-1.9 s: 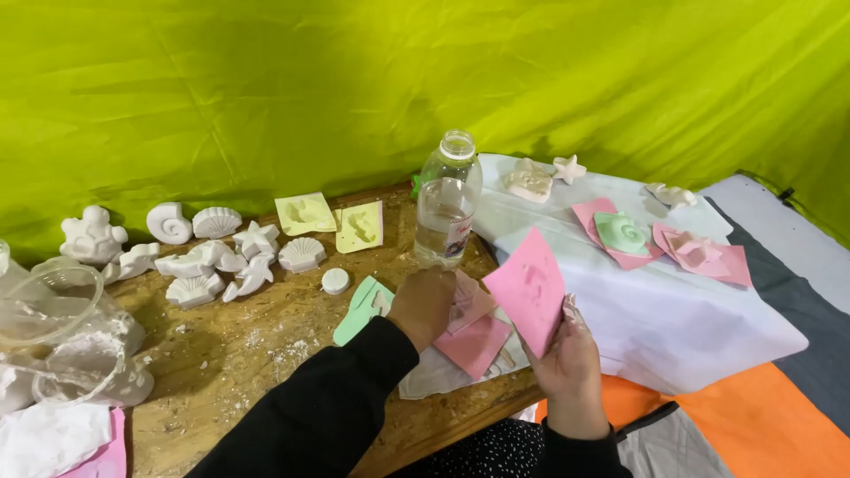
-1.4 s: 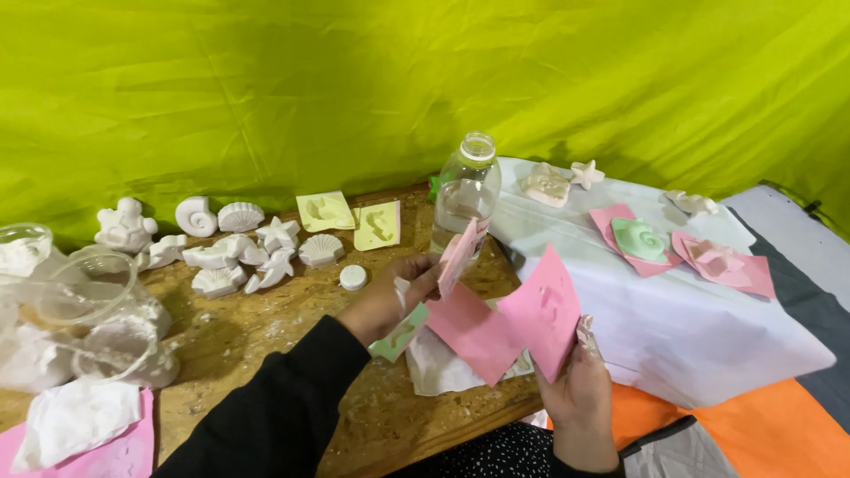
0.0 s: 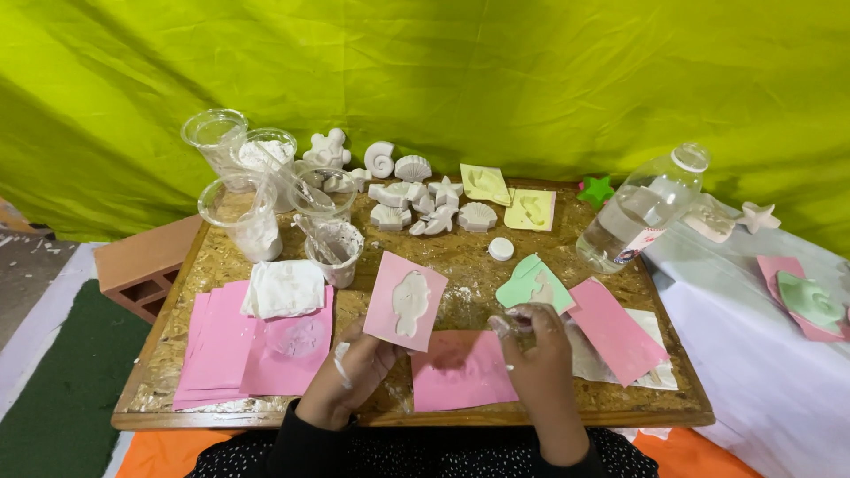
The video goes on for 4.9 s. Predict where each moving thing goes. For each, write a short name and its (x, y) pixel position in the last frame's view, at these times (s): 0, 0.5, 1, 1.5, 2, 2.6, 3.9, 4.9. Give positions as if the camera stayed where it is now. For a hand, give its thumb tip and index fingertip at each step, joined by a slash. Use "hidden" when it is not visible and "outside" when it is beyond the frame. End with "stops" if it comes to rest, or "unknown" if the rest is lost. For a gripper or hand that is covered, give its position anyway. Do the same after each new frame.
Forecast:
pink silicone mold: (405, 303) (418, 312) (422, 316) (422, 319) (437, 331) (447, 355) (444, 363) (448, 370)
white plaster fish cast: (410, 301) (422, 313) (426, 318) (427, 320) (442, 331) (448, 355) (446, 363) (450, 371)
pink rectangular sheet: (616, 331) (601, 309) (598, 309) (598, 315) (617, 329) stops
left hand: (393, 320)/(411, 317) (405, 327)/(426, 319) (405, 329)/(427, 312) (409, 331)/(425, 330) (422, 343)/(443, 327) (422, 330)/(414, 342) (426, 335)/(413, 347) (432, 342)/(420, 352)
right hand: (496, 325)/(506, 320) (605, 334)/(591, 315) (605, 334)/(597, 316) (618, 322)/(616, 298) (471, 333)/(470, 339) (475, 339)/(475, 347) (462, 348)/(473, 332) (455, 350)/(470, 332)

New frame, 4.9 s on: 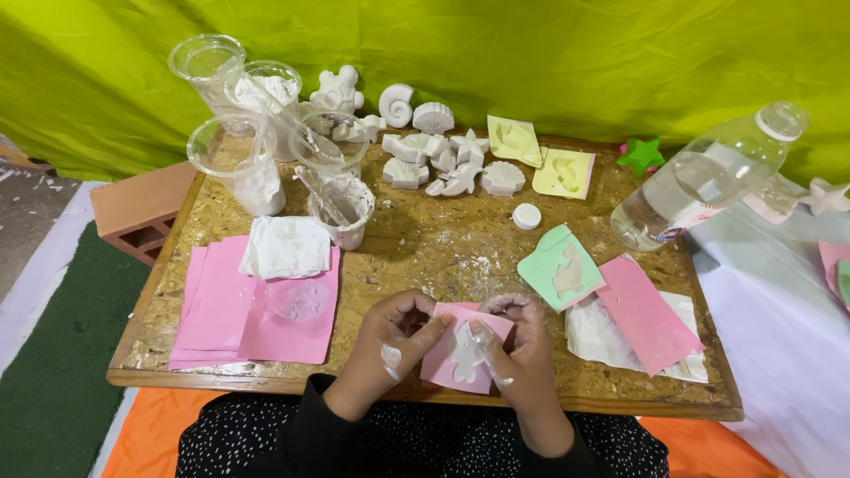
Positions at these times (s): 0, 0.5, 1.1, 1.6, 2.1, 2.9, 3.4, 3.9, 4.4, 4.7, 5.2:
pink silicone mold: (465, 349) (444, 298) (509, 201) (501, 201) (496, 207) (489, 202) (485, 200) (486, 211) (484, 213) stops
white plaster fish cast: (467, 351) (448, 296) (516, 200) (506, 201) (500, 207) (491, 201) (485, 200) (488, 210) (490, 211) stops
left hand: (450, 319)/(435, 329) (413, 281)/(413, 292) (486, 189)/(479, 183) (472, 189)/(473, 192) (469, 192)/(470, 201) (462, 182)/(457, 195) (474, 194)/(457, 180) (486, 196)/(477, 180) (487, 200)/(477, 182) (487, 201)/(479, 185) (493, 203)/(483, 184)
right hand: (474, 327)/(491, 308) (477, 314)/(475, 295) (542, 203)/(542, 205) (543, 198)/(548, 201) (537, 200)/(544, 204) (527, 196)/(530, 201) (522, 196)/(527, 198) (529, 195)/(531, 198) (530, 200)/(527, 196) (526, 199)/(522, 201) (521, 198)/(506, 194)

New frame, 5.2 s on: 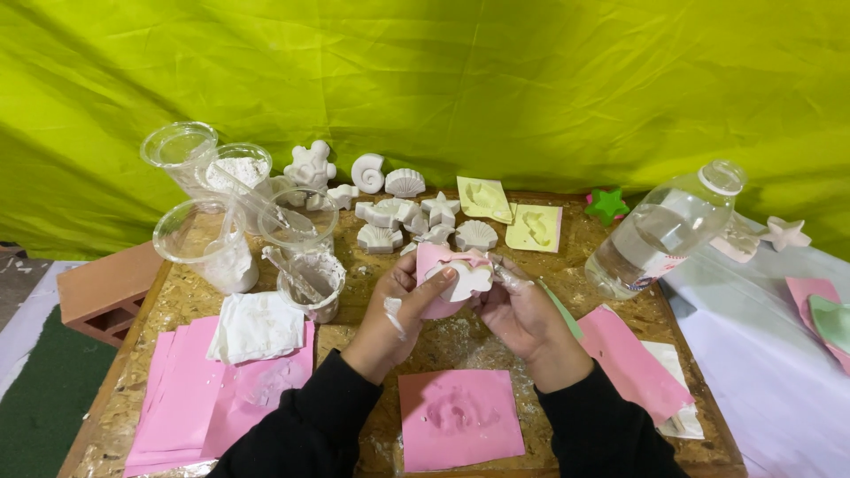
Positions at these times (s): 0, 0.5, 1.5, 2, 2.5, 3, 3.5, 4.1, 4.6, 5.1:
pink silicone mold: (448, 278) (441, 278) (441, 282) (446, 284) (449, 286) (463, 278) (453, 281) (446, 283) (449, 304) (440, 315)
white plaster fish cast: (465, 279) (457, 275) (454, 277) (459, 275) (464, 271) (478, 257) (472, 266) (487, 277) (534, 271) (520, 273)
left hand: (457, 273)/(449, 251) (428, 258)/(426, 257) (422, 252)/(425, 260) (418, 252)/(424, 263) (411, 248)/(419, 256) (451, 272)/(447, 277) (437, 262)/(433, 271) (420, 259)/(422, 266) (437, 267)/(431, 264) (453, 307)/(448, 262)
right hand: (490, 259)/(475, 255) (464, 264)/(473, 243) (464, 274)/(477, 235) (473, 271)/(477, 235) (481, 266)/(477, 238) (501, 256)/(493, 236) (480, 262)/(500, 231) (492, 268)/(500, 233) (556, 251)/(522, 247) (541, 259)/(518, 250)

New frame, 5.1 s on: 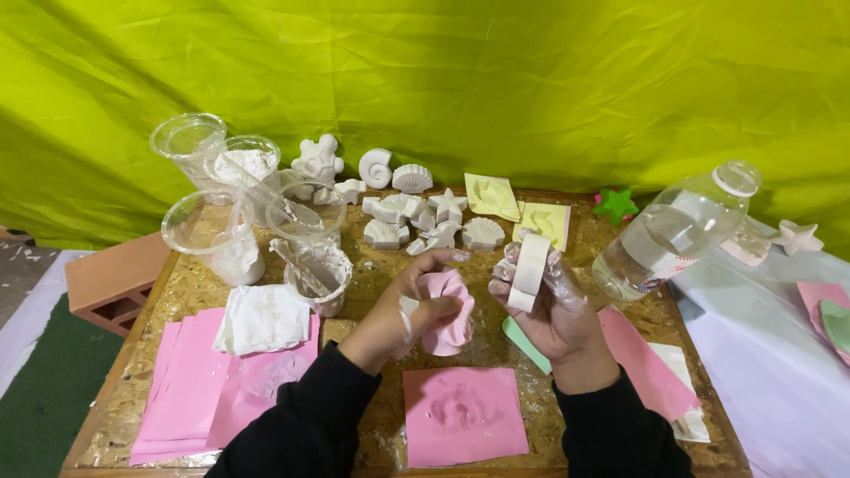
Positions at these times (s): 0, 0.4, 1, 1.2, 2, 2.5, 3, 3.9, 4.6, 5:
pink silicone mold: (446, 312) (450, 328) (451, 345) (448, 348) (450, 351) (442, 374) stops
white plaster fish cast: (529, 271) (502, 278) (479, 302) (469, 295) (471, 309) (473, 272) (480, 277) (476, 282) (468, 285) (476, 287)
pink rectangular sheet: (645, 366) (645, 366) (645, 366) (645, 366) (645, 366) (645, 366) (645, 366) (655, 328) (642, 333) (642, 333)
left hand: (461, 304)/(456, 259) (453, 332)/(469, 281) (432, 261)/(470, 285) (466, 282)/(482, 283) (460, 281)/(467, 302) (478, 293)/(473, 254) (464, 290)/(471, 272) (463, 295)/(460, 291) (453, 291)/(446, 269) (469, 298)/(473, 288)
right hand: (551, 257)/(527, 248) (501, 290)/(509, 249) (478, 320)/(469, 327) (470, 317)/(459, 318) (467, 314)/(483, 285) (475, 281)/(496, 276) (666, 258)/(643, 241) (666, 370)/(658, 356) (687, 421)/(677, 396) (654, 402)/(654, 389)

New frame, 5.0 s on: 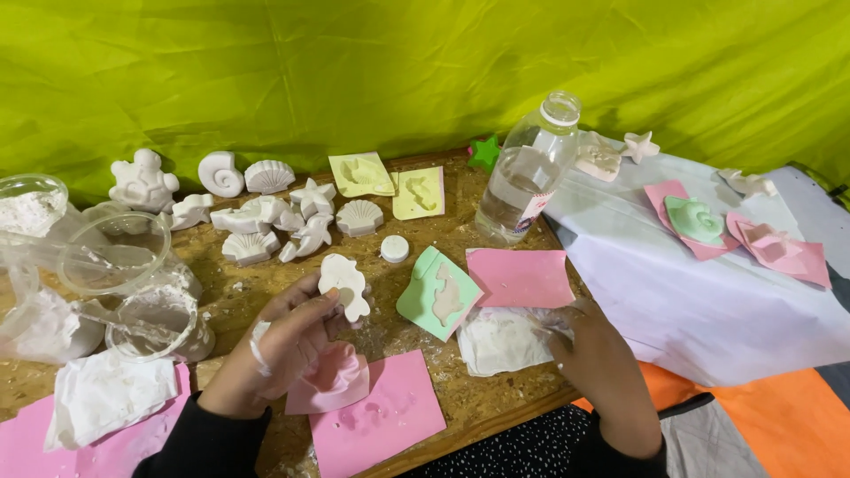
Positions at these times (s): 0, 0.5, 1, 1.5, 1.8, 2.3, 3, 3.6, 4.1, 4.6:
white plaster fish cast: (344, 285) (337, 301) (360, 320) (358, 325) (366, 329) (357, 348) (358, 364) (359, 332) (327, 296) (370, 328)
plaster-coated wooden stick: (555, 332) (556, 310) (392, 336) (389, 339) (397, 336) (382, 349) (391, 328) (459, 290) (431, 308) (369, 331)
left hand: (337, 301)/(343, 287) (351, 305)/(354, 277) (364, 353)/(371, 283) (363, 352)/(381, 292) (362, 359)/(371, 294) (362, 376)/(390, 334) (360, 392)/(390, 350) (325, 327)/(368, 304) (354, 309)/(348, 270) (380, 364)/(395, 290)
right hand: (549, 335)/(550, 322) (589, 331)/(576, 318) (411, 345)/(398, 328) (404, 344)/(395, 327) (417, 340)/(412, 331) (404, 354)/(402, 345) (415, 338)/(415, 330) (475, 315)/(469, 298) (450, 335)/(452, 311) (408, 351)/(384, 330)

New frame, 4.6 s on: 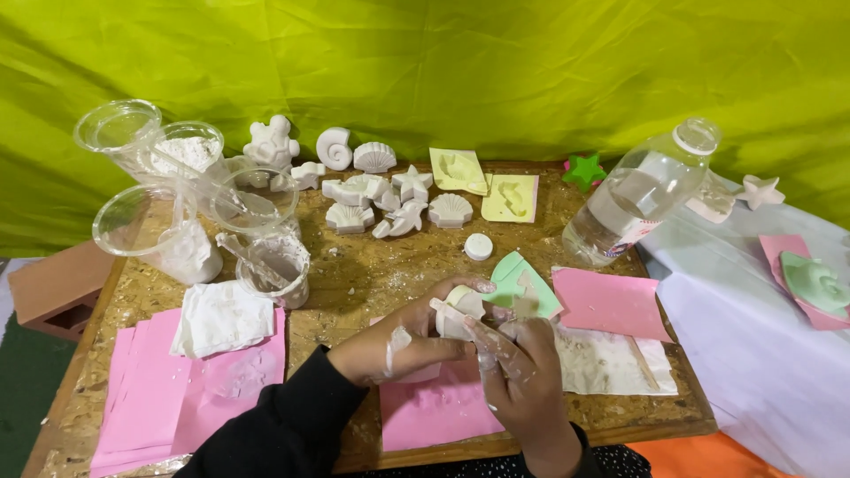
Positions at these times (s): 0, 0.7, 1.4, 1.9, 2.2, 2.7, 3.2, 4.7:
white plaster fish cast: (460, 313) (459, 315) (459, 314) (457, 317) (458, 313) (455, 309) (436, 285) (445, 301)
plaster-coated wooden stick: (457, 316) (463, 314) (456, 317) (457, 318) (457, 319) (458, 313) (470, 322) (488, 314)
left hand: (465, 349)/(488, 283) (469, 349)/(490, 292) (463, 349)/(485, 290) (463, 351)/(483, 294) (461, 348)/(488, 299) (463, 344)/(488, 297) (420, 248)/(476, 281) (436, 270)/(468, 281)
right hand: (490, 344)/(473, 318) (491, 345)/(480, 317) (489, 346)/(476, 321) (491, 347)/(474, 323) (494, 345)/(475, 321) (491, 342)/(475, 315) (489, 343)/(476, 312) (500, 340)/(493, 317)

